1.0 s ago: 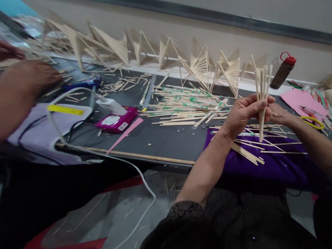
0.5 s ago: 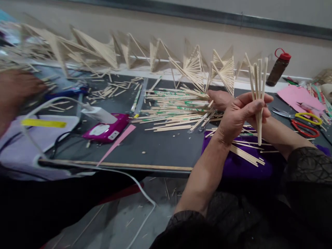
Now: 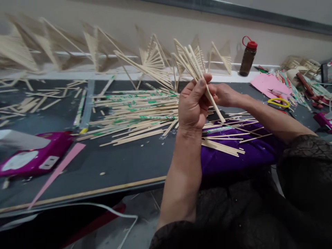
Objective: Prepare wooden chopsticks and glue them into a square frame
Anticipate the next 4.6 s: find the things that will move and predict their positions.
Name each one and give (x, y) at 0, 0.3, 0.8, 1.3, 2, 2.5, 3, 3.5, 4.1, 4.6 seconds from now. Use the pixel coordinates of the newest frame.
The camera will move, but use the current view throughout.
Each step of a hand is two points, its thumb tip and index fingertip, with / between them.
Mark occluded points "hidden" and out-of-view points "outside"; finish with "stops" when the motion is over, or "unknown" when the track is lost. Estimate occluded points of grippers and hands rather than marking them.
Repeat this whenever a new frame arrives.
small bunch of wooden chopsticks: (202, 83) (214, 87) (216, 91) (217, 91) (216, 91) (214, 89) (207, 87) (205, 84) (205, 84) (198, 80)
handful of loose wooden chopsticks: (233, 119) (240, 116) (243, 117) (258, 117) (248, 112) (240, 116) (241, 108) (219, 122) (213, 117) hidden
left hand: (202, 78)/(207, 78) (215, 79)/(217, 83) (217, 83)/(219, 87) (218, 83)/(221, 86) (217, 83)/(219, 86) (215, 80)/(215, 85) (206, 78)/(210, 82) (205, 80)/(210, 80) (205, 76)/(207, 79) (199, 70)/(201, 75)
right hand: (208, 100)/(208, 99) (246, 116)/(240, 111) (244, 118)/(238, 116) (260, 116)/(259, 117) (246, 117)/(243, 115) (243, 121)/(239, 118) (242, 112)/(237, 111) (220, 124)/(216, 122) (208, 119)/(206, 120) (197, 123)/(195, 117)

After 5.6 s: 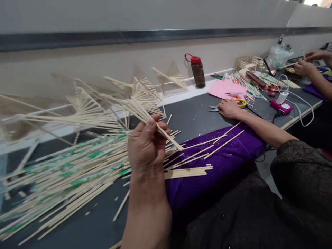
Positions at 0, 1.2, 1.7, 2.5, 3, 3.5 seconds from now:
small bunch of wooden chopsticks: (156, 124) (161, 127) (167, 127) (161, 125) (163, 126) (133, 125)
scissors with yellow and red handles: (233, 105) (249, 113) stops
left hand: (155, 116)/(158, 118) (162, 120)/(164, 120) (168, 120)/(170, 120) (161, 118)/(164, 120) (164, 117)/(165, 120) (128, 119)/(135, 119)

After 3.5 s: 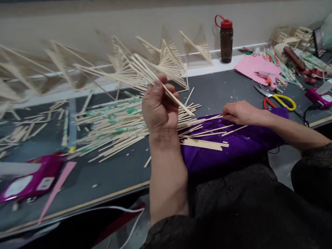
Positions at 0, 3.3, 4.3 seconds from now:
small bunch of wooden chopsticks: (162, 85) (196, 96) (179, 86)
long wooden chopstick: (239, 129) (239, 129) (221, 107)
left hand: (157, 78)/(164, 79) (197, 89)/(204, 87) (177, 76)/(181, 76)

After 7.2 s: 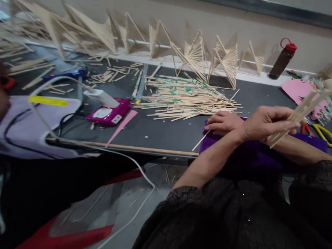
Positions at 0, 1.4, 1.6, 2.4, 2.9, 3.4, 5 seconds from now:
small bunch of wooden chopsticks: (297, 118) (277, 112) (267, 101) (267, 94) (263, 96) (263, 96) (262, 104)
left hand: (301, 125)/(305, 125) (285, 109)/(285, 109) (275, 96)/(270, 97) (274, 94)/(268, 95) (269, 94)/(263, 95) (271, 95)/(265, 95) (269, 106)/(265, 107)

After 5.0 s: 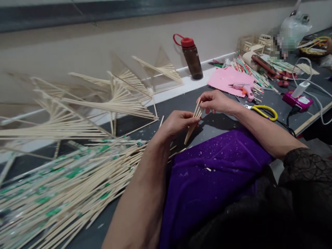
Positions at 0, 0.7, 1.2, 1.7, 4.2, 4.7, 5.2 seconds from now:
small bunch of wooden chopsticks: (193, 122) (200, 120) (202, 113) (202, 112) (204, 113) stops
left hand: (202, 120)/(199, 124) (205, 122)/(204, 124) (203, 119)/(202, 122) (193, 118)/(193, 121) unknown
right hand: (201, 106)/(197, 105) (216, 117)/(214, 114) (213, 108)/(210, 109) (215, 107)/(211, 108) unknown

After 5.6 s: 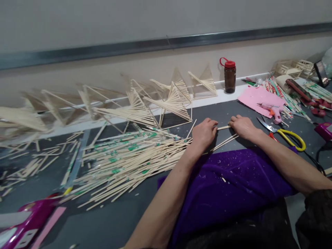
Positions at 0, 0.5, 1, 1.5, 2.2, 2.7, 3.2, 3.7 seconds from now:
small bunch of wooden chopsticks: (224, 127) (226, 122) (224, 118) (221, 121) (219, 118) stops
left hand: (215, 127)/(217, 125) (210, 123)/(211, 123) (213, 120)/(212, 121) (209, 124)/(210, 121) (212, 126)/(213, 128) (213, 127)/(214, 128) (197, 120)/(198, 121) (192, 125)/(193, 127)
right hand: (234, 126)/(232, 127) (235, 122)/(234, 122) (232, 119)/(231, 121) (232, 116)/(229, 118) (228, 113)/(226, 115) (229, 113)/(227, 115) stops

